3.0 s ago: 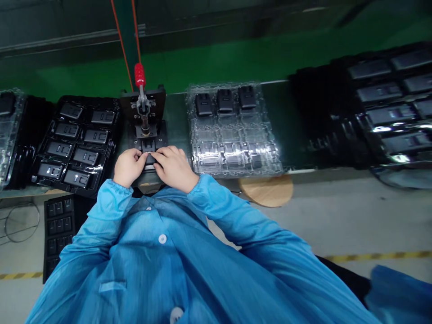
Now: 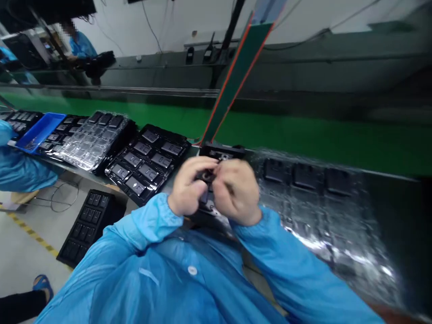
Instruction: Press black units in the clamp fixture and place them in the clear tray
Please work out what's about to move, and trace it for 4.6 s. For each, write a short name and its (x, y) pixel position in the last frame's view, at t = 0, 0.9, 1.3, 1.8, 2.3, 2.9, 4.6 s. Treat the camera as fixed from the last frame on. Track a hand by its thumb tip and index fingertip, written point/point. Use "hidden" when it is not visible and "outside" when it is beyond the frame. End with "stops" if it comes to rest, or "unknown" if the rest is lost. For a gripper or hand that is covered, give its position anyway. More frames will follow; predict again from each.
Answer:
black rectangular unit: hidden (201, 191) (210, 208) (310, 250) (369, 262) (345, 235) hidden
left hand: (206, 184)/(215, 171) (203, 192)/(198, 192) (214, 212)/(205, 206) (215, 239)/(209, 230) (192, 237)/(182, 227) (176, 233)/(169, 224) (121, 124)/(115, 124)

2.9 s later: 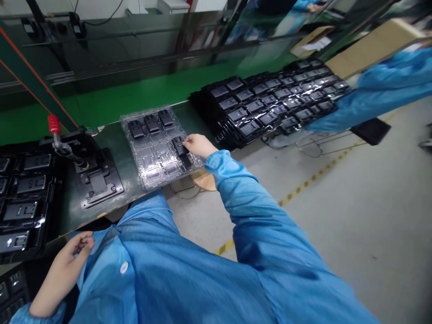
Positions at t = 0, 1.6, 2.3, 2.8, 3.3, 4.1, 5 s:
black rectangular unit: hidden outside outside outside (64, 225) (94, 187) (93, 183)
left hand: (93, 239)/(92, 233) outside outside outside (71, 222)/(71, 230) (96, 186)/(95, 190) (97, 183)/(95, 189)

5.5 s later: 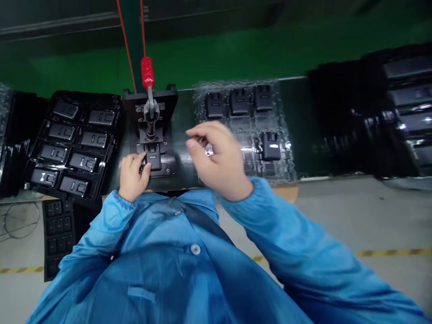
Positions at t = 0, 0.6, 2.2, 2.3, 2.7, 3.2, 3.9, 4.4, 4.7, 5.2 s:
black rectangular unit: (153, 157) (155, 159) hidden hidden hidden hidden (152, 156) (153, 157) (150, 166) (165, 205)
left hand: (149, 165)/(147, 154) (152, 170)/(149, 155) (169, 201)/(178, 192) (169, 197)/(174, 188) (166, 199)/(171, 191) (168, 191)/(174, 175) (146, 165)/(143, 160) (151, 151)/(148, 149) (147, 164)/(143, 156) (163, 202)/(157, 186)
right hand: (190, 142)/(184, 137) (167, 78)/(168, 82) (128, 198)/(140, 179) (126, 187)/(137, 177) (129, 195)/(141, 176) (128, 174)/(133, 165) (113, 40)/(137, 70) (201, 166)/(191, 173) (187, 196)/(185, 196) (173, 198)/(171, 187)

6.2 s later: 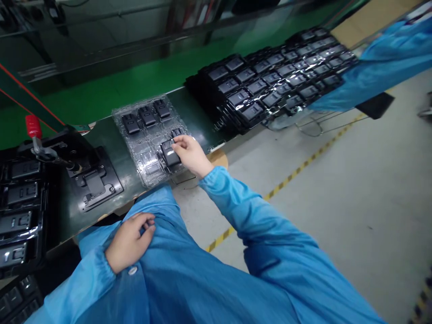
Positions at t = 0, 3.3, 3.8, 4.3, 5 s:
black rectangular unit: hidden outside outside outside (25, 238)
left hand: (154, 227)/(157, 220) outside outside outside (30, 240)/(34, 238)

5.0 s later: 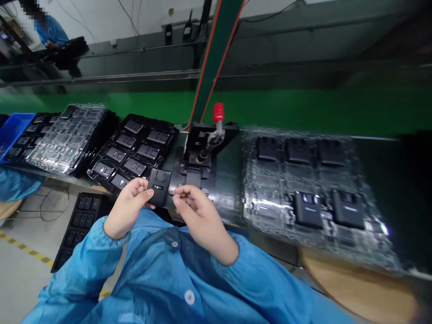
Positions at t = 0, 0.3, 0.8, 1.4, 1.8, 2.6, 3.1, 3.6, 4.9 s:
black rectangular unit: (159, 186) (179, 194) (194, 190) (195, 179) (194, 180) (193, 180) (193, 180) (204, 183) hidden
left hand: (155, 190)/(151, 188) (177, 198)/(171, 196) (188, 205)/(191, 190) (192, 191)/(195, 178) (190, 191)/(194, 179) (190, 191)/(191, 181) (187, 190)/(189, 179) (153, 239)/(157, 239) (247, 162)/(240, 148)
right hand: (173, 198)/(174, 194) (183, 199)/(183, 197) (198, 193)/(196, 190) (200, 182)/(201, 177) (199, 184)/(200, 176) (198, 186)/(197, 177) (199, 187)/(199, 176) (239, 86)/(240, 85) (229, 149)/(214, 163)

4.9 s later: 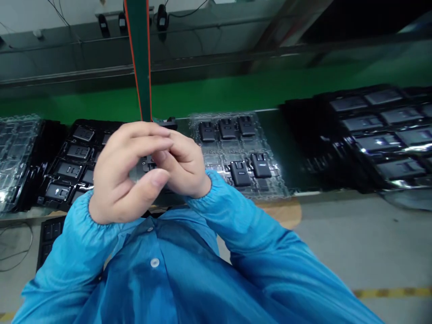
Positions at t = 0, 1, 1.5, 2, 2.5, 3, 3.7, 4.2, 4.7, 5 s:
black rectangular unit: hidden hidden hidden hidden hidden (154, 171) (154, 172) (176, 191) (214, 179) (212, 175)
red-handled clamp lever: hidden hidden hidden hidden hidden (154, 97) (157, 108) stops

